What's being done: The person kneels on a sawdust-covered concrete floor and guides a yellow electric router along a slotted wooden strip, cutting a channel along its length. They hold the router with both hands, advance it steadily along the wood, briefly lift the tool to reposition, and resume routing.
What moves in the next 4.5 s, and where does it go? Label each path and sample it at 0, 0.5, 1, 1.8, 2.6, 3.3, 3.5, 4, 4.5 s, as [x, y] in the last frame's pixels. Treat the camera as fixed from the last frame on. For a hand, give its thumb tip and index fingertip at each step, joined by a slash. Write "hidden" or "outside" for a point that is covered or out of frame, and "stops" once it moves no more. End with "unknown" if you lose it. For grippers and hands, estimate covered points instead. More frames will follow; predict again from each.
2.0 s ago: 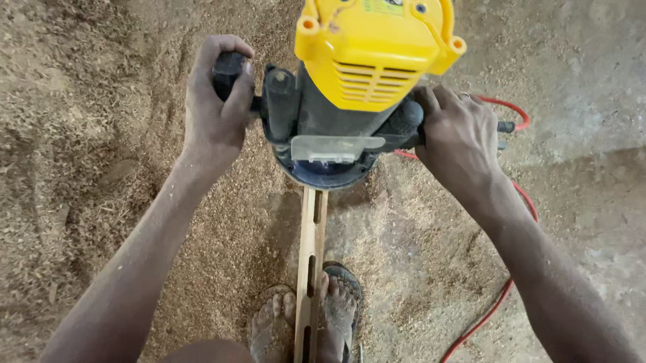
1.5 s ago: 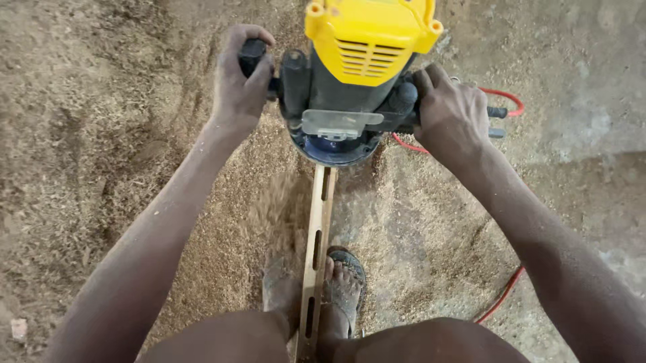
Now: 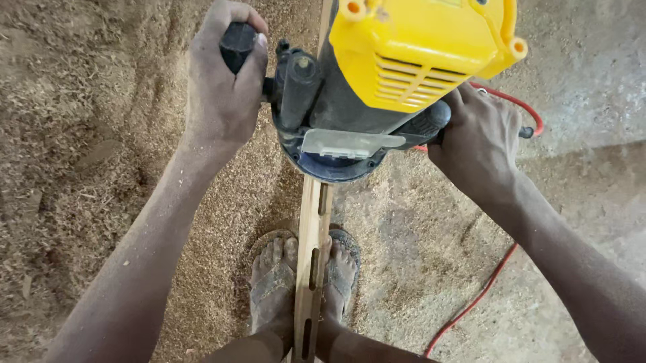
yellow and black electric router: [376, 83] [354, 79] [349, 70] [336, 90] [333, 93] [336, 99] [337, 102] [334, 113] [329, 138]
left hand: [257, 40]/[259, 38] [236, 36]/[236, 29] [225, 28]/[224, 27] [212, 43]/[210, 43] [205, 47]/[203, 36] [200, 52]/[196, 34] [203, 56]/[200, 43] [210, 72]/[201, 75] [215, 90]/[205, 94]
right hand: [436, 132]/[432, 82] [403, 123]/[404, 84] [396, 117]/[411, 81] [383, 132]/[396, 95] [387, 133]/[397, 107] [390, 137]/[397, 113] [391, 142]/[398, 116] [395, 149]/[398, 135] [387, 162]/[396, 144]

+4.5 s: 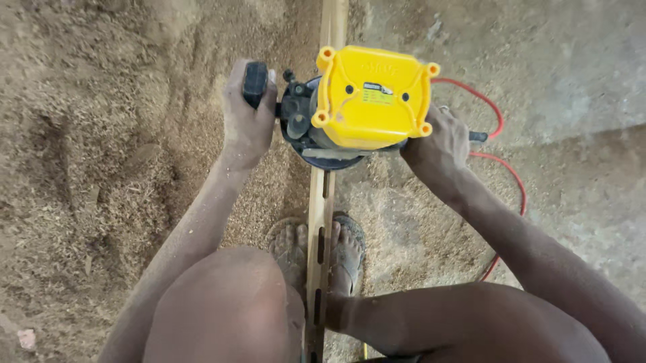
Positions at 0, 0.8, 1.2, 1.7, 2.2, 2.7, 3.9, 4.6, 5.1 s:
yellow and black electric router: [357, 111] [355, 80] [361, 95] [362, 92] [357, 93] [359, 85] [361, 77] [359, 66] [361, 61]
left hand: [275, 77]/[267, 81] [271, 50]/[261, 60] [276, 65]/[270, 75] [275, 62]/[270, 68] [272, 67]/[268, 75] [272, 57]/[269, 66] [279, 44]/[273, 55] [276, 28]/[274, 33] [277, 24]/[270, 22]
right hand: [402, 130]/[409, 115] [415, 114]/[421, 92] [417, 125]/[419, 120] [415, 120]/[414, 106] [414, 123]/[415, 104] [409, 111]/[420, 99] [407, 108]/[417, 95] [414, 102]/[429, 75] [410, 95]/[424, 73]

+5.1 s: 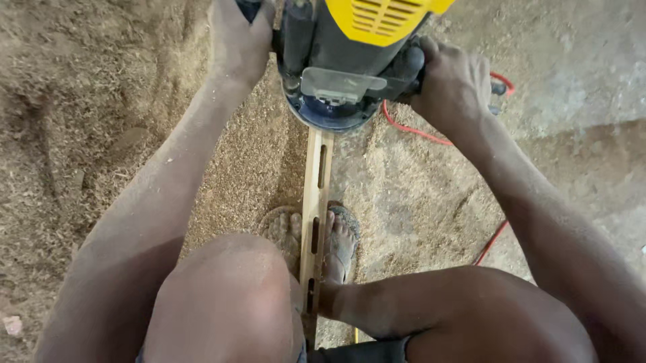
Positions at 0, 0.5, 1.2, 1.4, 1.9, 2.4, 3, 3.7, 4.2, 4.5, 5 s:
yellow and black electric router: [355, 46] [356, 40] [364, 59] [359, 34] [361, 27] [361, 31] [360, 29] [365, 22] [370, 29] [367, 28] [373, 41]
left hand: [266, 3]/[258, 0] outside [278, 18]/[268, 29] outside outside outside outside outside outside outside [281, 11]/[272, 10]
right hand: [405, 84]/[421, 61] [417, 82]/[423, 52] [415, 91]/[414, 82] [401, 84]/[421, 51] [410, 76]/[421, 55] [411, 73]/[424, 59] [407, 76]/[426, 52] [413, 73]/[421, 31] [416, 74]/[417, 53] [415, 71]/[420, 36] [421, 83]/[414, 77]

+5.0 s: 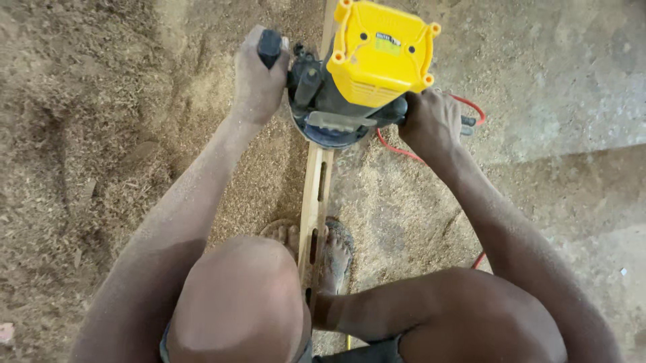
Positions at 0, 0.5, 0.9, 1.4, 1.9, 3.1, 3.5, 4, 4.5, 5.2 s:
yellow and black electric router: [365, 77] [357, 121] [362, 93] [362, 77] [485, 26] [381, 1] [380, 4] [377, 13] [371, 17] [367, 25]
left hand: [285, 49]/[277, 48] [284, 86]/[273, 92] [285, 57]/[276, 60] [289, 43]/[281, 39] outside outside outside outside/[281, 1] stops
right hand: [408, 113]/[402, 108] [403, 143]/[403, 133] [402, 126]/[401, 115] [407, 113]/[403, 105] [464, 87]/[472, 65] [426, 51]/[420, 19] [421, 50]/[413, 17] [414, 50]/[408, 27] [404, 52]/[412, 27] [407, 52]/[411, 29]

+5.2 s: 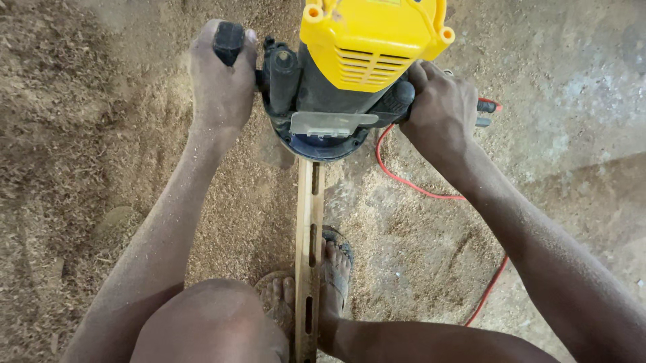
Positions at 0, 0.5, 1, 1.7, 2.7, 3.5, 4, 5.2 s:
yellow and black electric router: [349, 73] [347, 79] [346, 82] [348, 74] [347, 80] [345, 87] [345, 78] [345, 54]
left hand: [250, 33]/[243, 51] [249, 38]/[241, 60] [247, 47]/[238, 64] [252, 39]/[246, 60] [255, 44]/[247, 63] [254, 47]/[244, 63] [250, 42]/[246, 61] [251, 13]/[241, 33]
right hand: [399, 97]/[401, 72] [403, 96]/[403, 84] [404, 107]/[399, 101] [396, 104]/[405, 94] [393, 100]/[399, 98] [397, 102]/[404, 97] [396, 108]/[404, 97] [389, 96]/[409, 82]

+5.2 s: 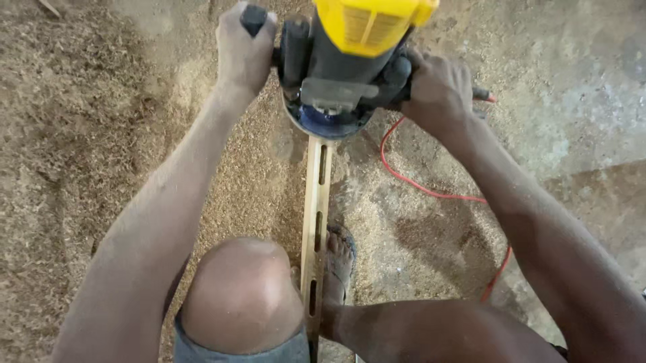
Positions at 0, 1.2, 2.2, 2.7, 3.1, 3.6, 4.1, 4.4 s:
left hand: [269, 20]/[260, 37] [273, 25]/[266, 39] [271, 6]/[259, 23] [272, 4]/[265, 22] [273, 10]/[262, 27] [271, 9]/[265, 22] [270, 12]/[262, 26] [269, 29]/[266, 40]
right hand: [390, 95]/[408, 82] [394, 92]/[404, 72] [404, 78]/[410, 64] [407, 81]/[408, 55] [409, 86]/[410, 74] [409, 78]/[409, 60] [411, 81]/[411, 67] [395, 86]/[401, 75]

